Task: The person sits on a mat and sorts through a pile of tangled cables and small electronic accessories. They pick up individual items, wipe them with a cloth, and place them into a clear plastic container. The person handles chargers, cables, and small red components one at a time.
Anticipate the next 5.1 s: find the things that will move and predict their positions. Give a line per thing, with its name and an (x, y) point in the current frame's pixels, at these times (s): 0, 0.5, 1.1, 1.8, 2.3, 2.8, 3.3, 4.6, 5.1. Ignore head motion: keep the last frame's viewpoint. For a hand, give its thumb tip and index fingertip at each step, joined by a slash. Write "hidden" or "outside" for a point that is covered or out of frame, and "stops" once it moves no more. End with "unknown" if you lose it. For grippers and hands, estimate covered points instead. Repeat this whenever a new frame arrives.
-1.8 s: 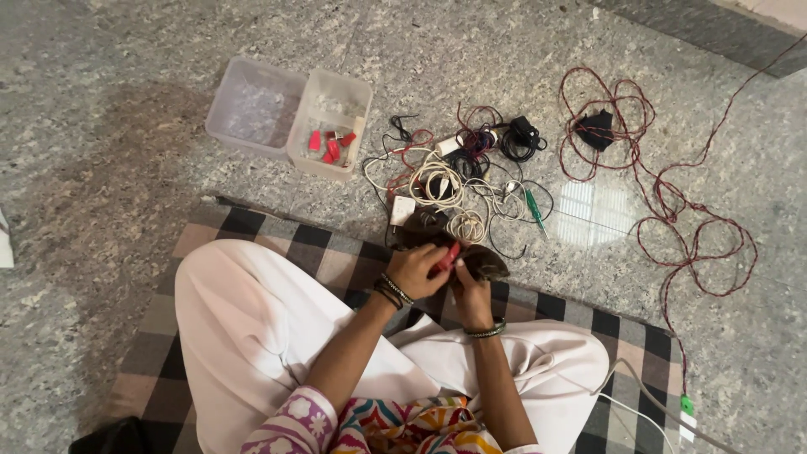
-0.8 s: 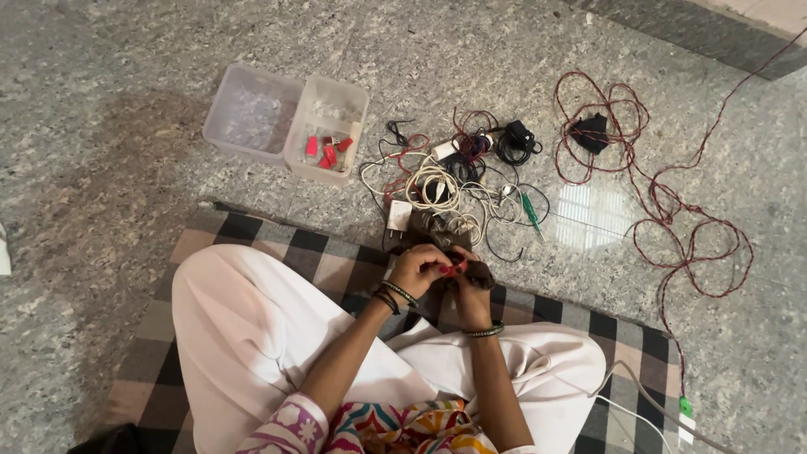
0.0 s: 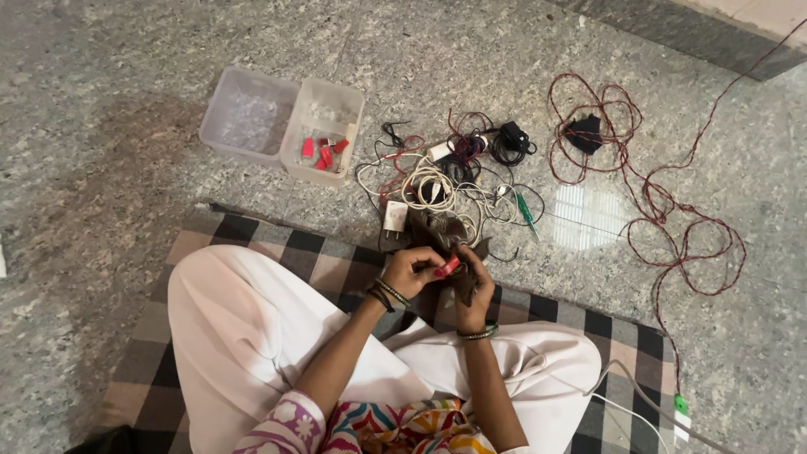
dark brown cloth: (448, 246) (460, 255) (451, 249) (446, 245) (449, 247) (452, 257) (455, 246) (539, 271) (512, 256)
short red cable: (450, 266) (450, 257) (453, 277) (453, 267) (444, 257) (445, 253) (349, 172) (326, 158) (326, 158)
left hand: (444, 272)/(443, 265) (441, 266)/(441, 259) (444, 286)/(452, 271) (445, 275)/(449, 263) (438, 261)/(443, 250) (434, 255)/(438, 244) (348, 173)/(347, 168) (387, 223)/(398, 221) (419, 242)/(439, 227)
right hand: (457, 270)/(462, 247) (471, 271)/(481, 249) (466, 268)/(468, 252) (465, 264)/(461, 254) (448, 274)/(447, 267) (458, 266)/(464, 268) (479, 262)/(478, 258) (547, 283)/(556, 277) (511, 264)/(526, 264)

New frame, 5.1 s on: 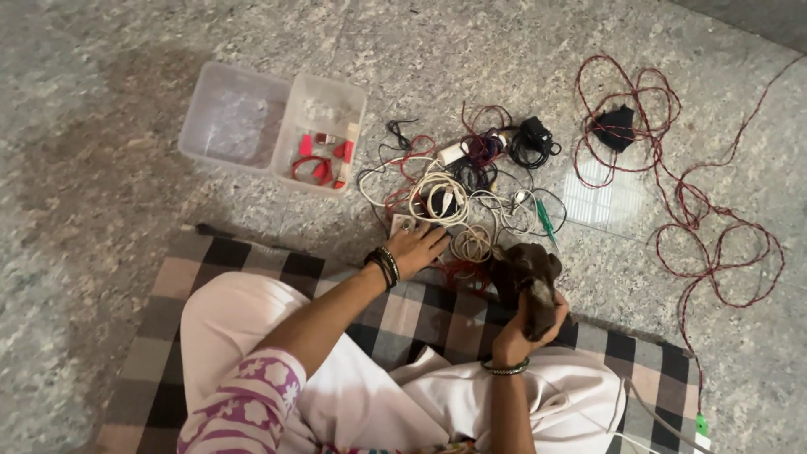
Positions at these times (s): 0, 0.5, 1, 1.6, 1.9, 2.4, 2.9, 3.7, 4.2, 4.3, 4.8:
dark brown cloth: (528, 280) (517, 273) (500, 271) (485, 278) (499, 280) (478, 286) (479, 272) (482, 294) (468, 274) (472, 270) (475, 263)
black charger plug: (440, 246) (448, 249) (457, 252) (476, 273) (516, 262) (449, 265) (448, 262) (465, 283) (471, 285) (471, 285) (469, 275)
left hand: (423, 253)/(445, 236) (438, 255)/(460, 238) (456, 239)/(456, 237) (468, 278)/(459, 243) (451, 272)/(452, 245) (454, 273)/(434, 250) (450, 267)/(436, 250) (464, 292)/(451, 268) (460, 307)/(470, 269) (459, 313)/(467, 272) (463, 296)/(460, 267)
right hand: (527, 290)/(545, 290) (513, 285)/(527, 282) (492, 283)/(500, 272) (453, 299)/(467, 269) (514, 283)/(514, 279) (469, 291)/(479, 295) (459, 309)/(479, 270) (494, 275)/(482, 291) (496, 282)/(472, 272) (495, 282)/(478, 271) (487, 281)/(485, 271)

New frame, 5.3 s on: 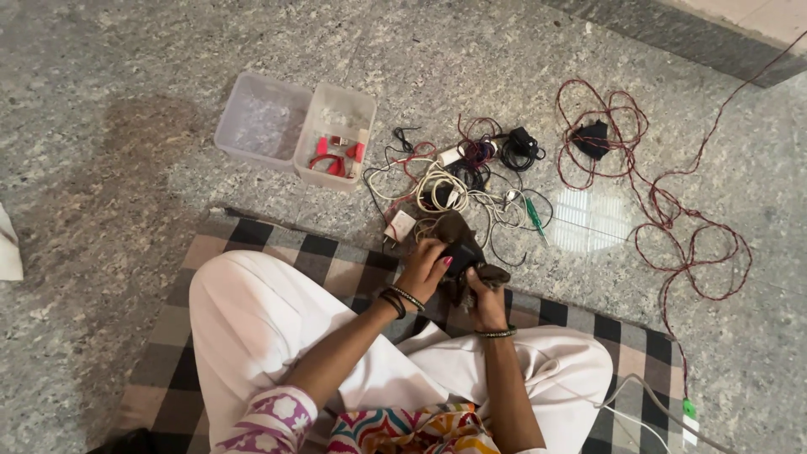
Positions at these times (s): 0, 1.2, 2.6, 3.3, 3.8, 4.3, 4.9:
dark brown cloth: (464, 256) (463, 256) (460, 266) (458, 260) (453, 261) (456, 261) (497, 262)
black charger plug: (460, 257) (454, 264) (451, 257) (384, 168) (340, 134) (333, 132) (323, 140)
left hand: (446, 260)/(445, 245) (446, 275)/(449, 250) (455, 269)/(440, 249) (372, 174)/(384, 152) (330, 140)/(334, 135) (328, 159)/(329, 152) (408, 224)/(420, 217)
right hand: (469, 270)/(475, 269) (458, 270)/(467, 266) (464, 271)/(464, 273) (476, 264)/(466, 264) (471, 265)/(464, 263) (477, 269)/(471, 265) (527, 272)/(517, 265)

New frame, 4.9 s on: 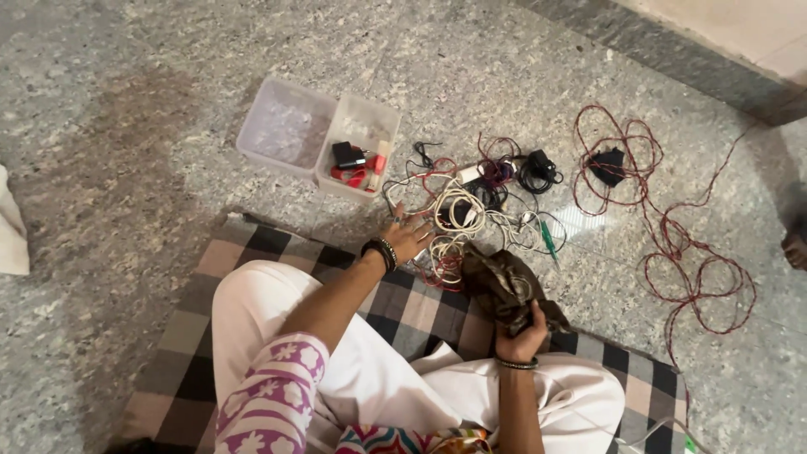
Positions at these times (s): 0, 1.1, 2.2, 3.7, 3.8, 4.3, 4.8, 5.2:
dark brown cloth: (507, 288) (489, 285) (462, 285) (464, 306) (465, 305) (462, 284) (462, 282) (470, 299)
white charger plug: (420, 250) (441, 236) (454, 292) (460, 292) (462, 300) (456, 294) (462, 299) (465, 292)
left hand: (418, 243)/(430, 236) (443, 255)/(442, 212) (457, 316)/(472, 273) (462, 319)/(470, 270) (463, 326)/(477, 279) (459, 324)/(470, 270) (455, 319)/(468, 273) (458, 312)/(471, 267)
right hand: (537, 301)/(527, 292) (519, 292)/(501, 278) (480, 291)/(459, 284) (466, 294)/(460, 293) (462, 299)/(458, 288) (471, 287)/(459, 292) (482, 290)/(461, 290) (473, 294)/(470, 288)

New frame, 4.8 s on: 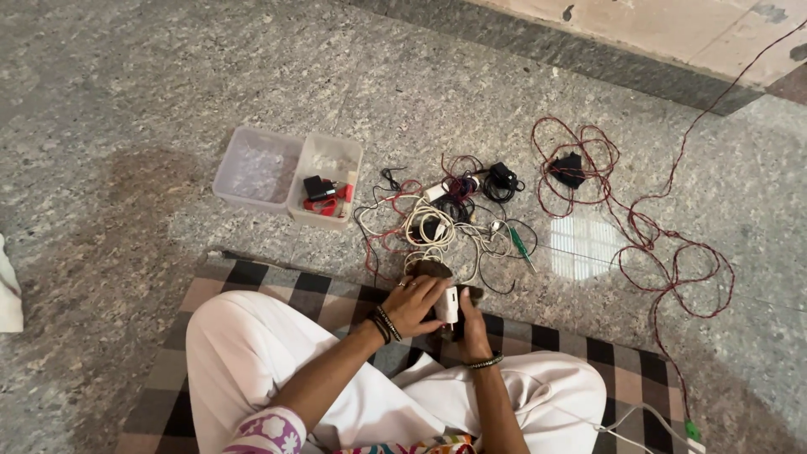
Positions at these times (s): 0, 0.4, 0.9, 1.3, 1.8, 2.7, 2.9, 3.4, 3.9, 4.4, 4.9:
dark brown cloth: (446, 290) (455, 305) (448, 287) (455, 311) (440, 289) (443, 316) (443, 317) (442, 315) (452, 310) (442, 307) (442, 306)
left hand: (441, 325)/(446, 278) (442, 316)/(447, 271) (446, 317)/(449, 278) (454, 314)/(456, 268) (442, 313)/(458, 276) (439, 317)/(449, 271) (440, 310)/(445, 275) (443, 315)/(441, 281) (436, 307)/(439, 266) (433, 312)/(450, 278) (442, 319)/(452, 281)
right hand: (466, 295)/(447, 298) (457, 299)/(454, 294) (457, 292)/(445, 305) (463, 295)/(456, 301) (445, 298)/(438, 297) (453, 306)/(448, 298) (479, 293)/(450, 292) (461, 296)/(443, 295) (454, 296)/(450, 297) stops

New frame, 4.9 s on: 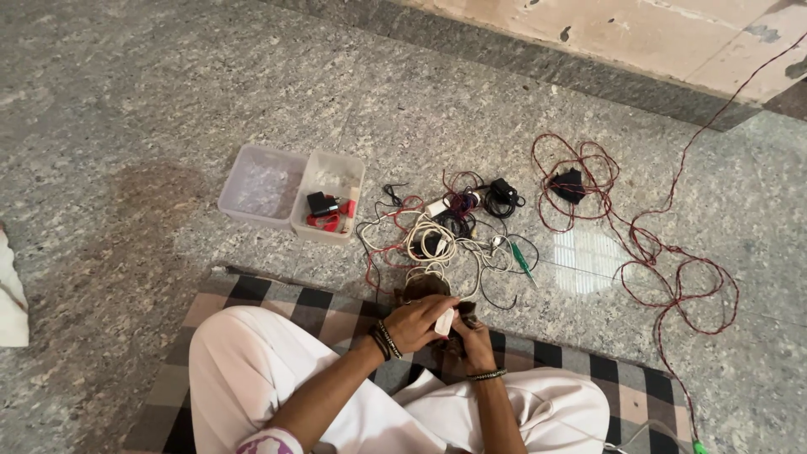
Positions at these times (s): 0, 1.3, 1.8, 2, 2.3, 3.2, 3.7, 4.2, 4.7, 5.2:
dark brown cloth: (444, 323) (446, 315) (439, 303) (449, 317) (447, 315) (442, 291) (439, 286) (427, 280) (439, 288) (432, 287)
white charger plug: (444, 320) (445, 309) (437, 316) (440, 303) (438, 306) (457, 326) (442, 308) (442, 306) (435, 299) (430, 300)
left hand: (444, 336)/(454, 298) (440, 328)/(442, 298) (441, 337)/(442, 288) (435, 321)/(434, 279) (434, 319)/(436, 286) (449, 324)/(463, 305) (442, 326)/(435, 286) (442, 313)/(446, 283) (441, 316)/(430, 279) (423, 313)/(433, 284)
right hand: (455, 315)/(450, 315) (461, 311)/(457, 306) (441, 316)/(438, 312) (448, 316)/(447, 313) (449, 315)/(450, 310) (464, 299)/(457, 288) (452, 296)/(448, 296) (449, 298)/(445, 297) (454, 299)/(449, 300) (441, 303)/(434, 303)

